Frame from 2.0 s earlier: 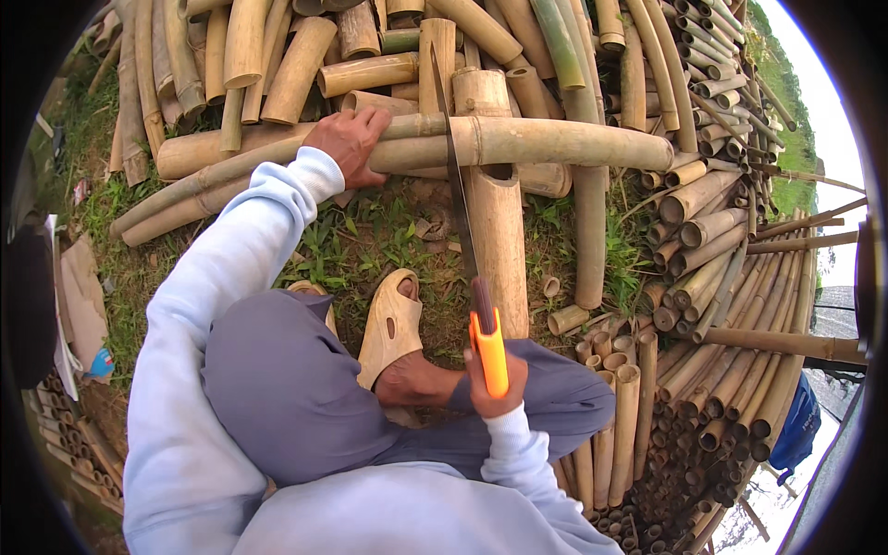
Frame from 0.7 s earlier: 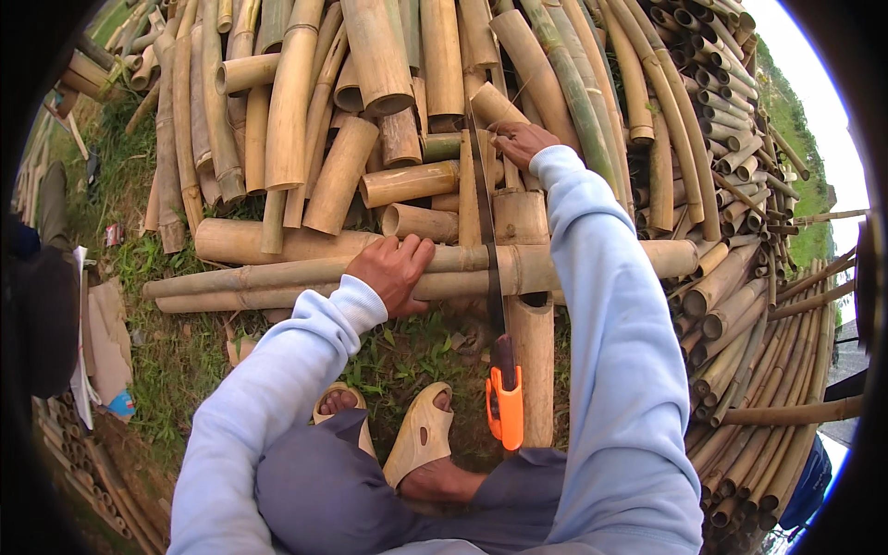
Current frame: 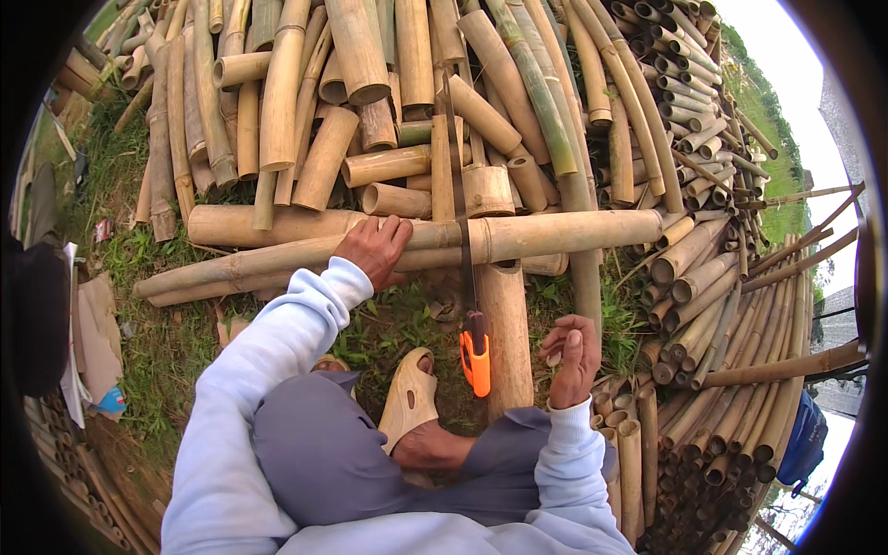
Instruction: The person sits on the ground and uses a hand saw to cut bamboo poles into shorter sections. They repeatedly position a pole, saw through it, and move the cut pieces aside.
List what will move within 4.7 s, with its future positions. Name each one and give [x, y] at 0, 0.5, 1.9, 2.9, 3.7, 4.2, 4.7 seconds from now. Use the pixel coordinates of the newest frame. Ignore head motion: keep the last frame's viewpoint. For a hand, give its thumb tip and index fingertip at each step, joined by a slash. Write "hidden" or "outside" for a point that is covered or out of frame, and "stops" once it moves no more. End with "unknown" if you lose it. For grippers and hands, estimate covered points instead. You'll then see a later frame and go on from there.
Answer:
hand saw with orange handle: [470, 294] [470, 294] [470, 294] [480, 283] [489, 375] [483, 350] [483, 335]
thick long bamboo pole: [405, 253] [409, 263] [407, 246] [424, 241] stops
thin long bamboo pole: [289, 257] [303, 249] [292, 252] [321, 249] stops
right hand: [572, 324]/[558, 318] [464, 120]/[460, 111] [511, 366]/[539, 333] [471, 363]/[475, 361] [477, 431]/[482, 414] [477, 414]/[483, 396] [476, 405]/[481, 393]

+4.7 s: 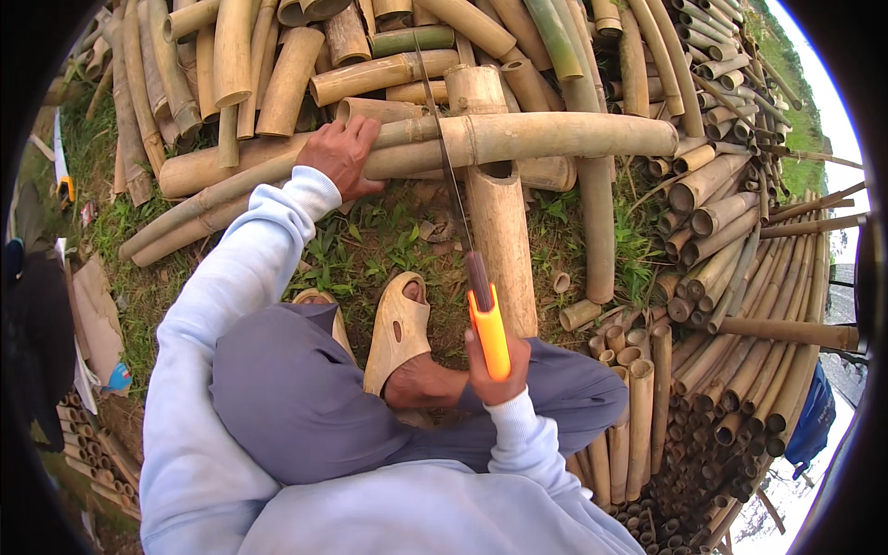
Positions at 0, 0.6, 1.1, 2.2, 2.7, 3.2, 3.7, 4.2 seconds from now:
hand saw with orange handle: [472, 253] [460, 195] [463, 180] [451, 183] [453, 186] [483, 305] [479, 291] [477, 268]
thin long bamboo pole: [271, 171] [271, 175] [271, 170] [255, 184] [295, 271] stops
right hand: [469, 335]/[474, 321] [454, 281]/[461, 281] [459, 270]/[465, 269] [447, 265]/[451, 252] [445, 261]/[451, 261] [478, 375]/[483, 364] [477, 363]/[483, 350] [476, 352]/[481, 334]

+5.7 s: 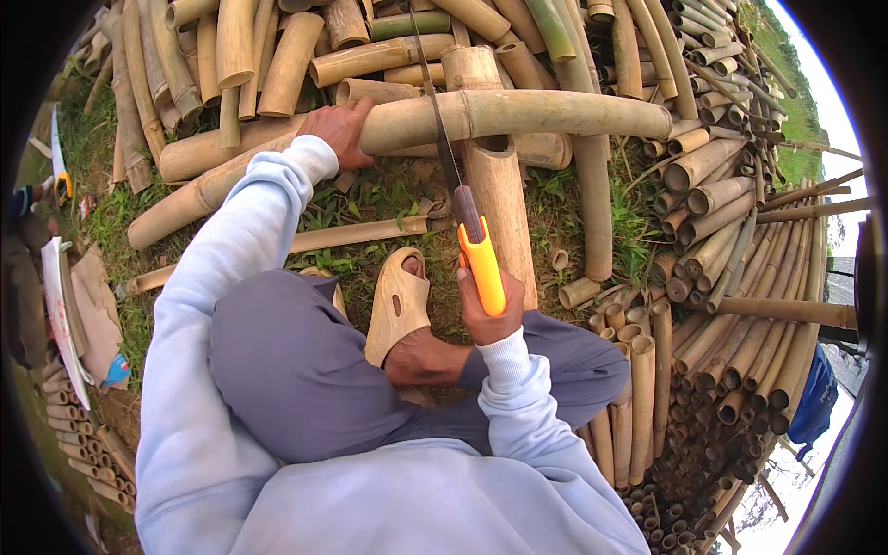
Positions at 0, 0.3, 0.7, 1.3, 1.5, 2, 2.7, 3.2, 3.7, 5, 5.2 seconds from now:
hand saw with orange handle: [459, 191] [478, 284] [457, 221] [487, 285] [483, 273] [475, 256] [505, 321] [509, 331] [517, 381] [484, 206] [483, 203]
right hand: [462, 276]/[466, 278] [475, 354]/[481, 330] [455, 313]/[463, 307] [489, 377]/[495, 362] [485, 369]/[490, 353] [481, 346]/[485, 334] [506, 419]/[515, 410] [512, 440]/[523, 417] [514, 489]/[525, 472] [486, 305]/[490, 295] [485, 297]/[489, 289]

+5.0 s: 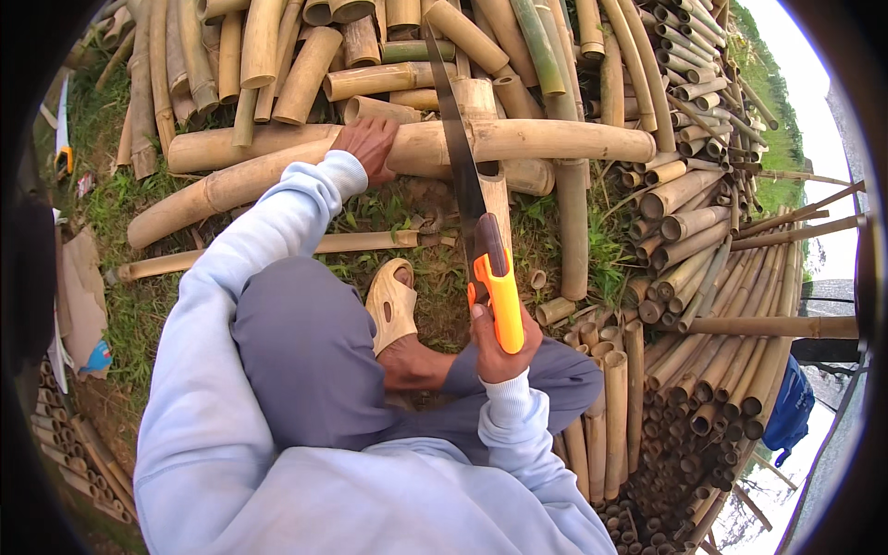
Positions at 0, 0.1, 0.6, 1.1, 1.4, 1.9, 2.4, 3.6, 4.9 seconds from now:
hand saw with orange handle: [483, 219] [482, 217] [478, 216] [472, 228] [468, 237] [468, 253] [462, 210] [472, 229] [470, 254]
right hand: [478, 306]/[482, 298] [478, 300]/[482, 293] [475, 295]/[478, 286] [466, 300]/[472, 293] [460, 305]/[465, 301] [457, 316]/[462, 314] [452, 281]/[455, 269] [463, 302]/[467, 295] [465, 325]/[466, 305]

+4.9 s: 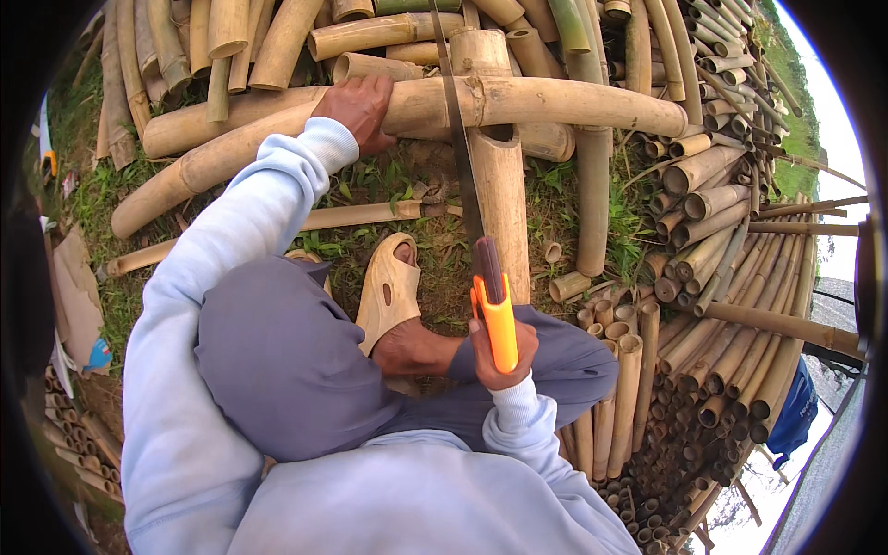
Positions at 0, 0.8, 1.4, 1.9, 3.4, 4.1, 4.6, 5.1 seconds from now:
hand saw with orange handle: [481, 239] [483, 244] [488, 141] [490, 185] [471, 238] [487, 154] [476, 142] [475, 142]
right hand: [474, 320]/[476, 298] [473, 333]/[475, 311] [469, 220]/[481, 204] [481, 273]/[489, 252] [457, 305]/[463, 297] [474, 230]/[476, 233] [463, 232]/[467, 228] [459, 233]/[464, 237]

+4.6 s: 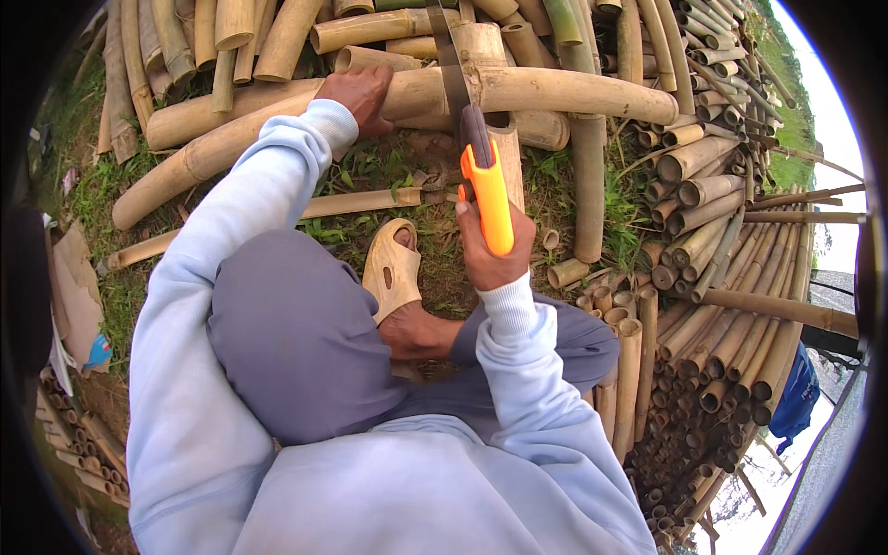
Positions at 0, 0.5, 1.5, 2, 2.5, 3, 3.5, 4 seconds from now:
hand saw with orange handle: [472, 128] [470, 127] [468, 149] [476, 166] [471, 171] [476, 179] [473, 165] [475, 176]
right hand: [461, 213]/[465, 210] [457, 213]/[462, 217] [456, 242]/[461, 239] [466, 253]/[468, 255] [459, 259]/[464, 261] [464, 268]/[468, 263] [459, 256]/[465, 262] [463, 267]/[468, 264]

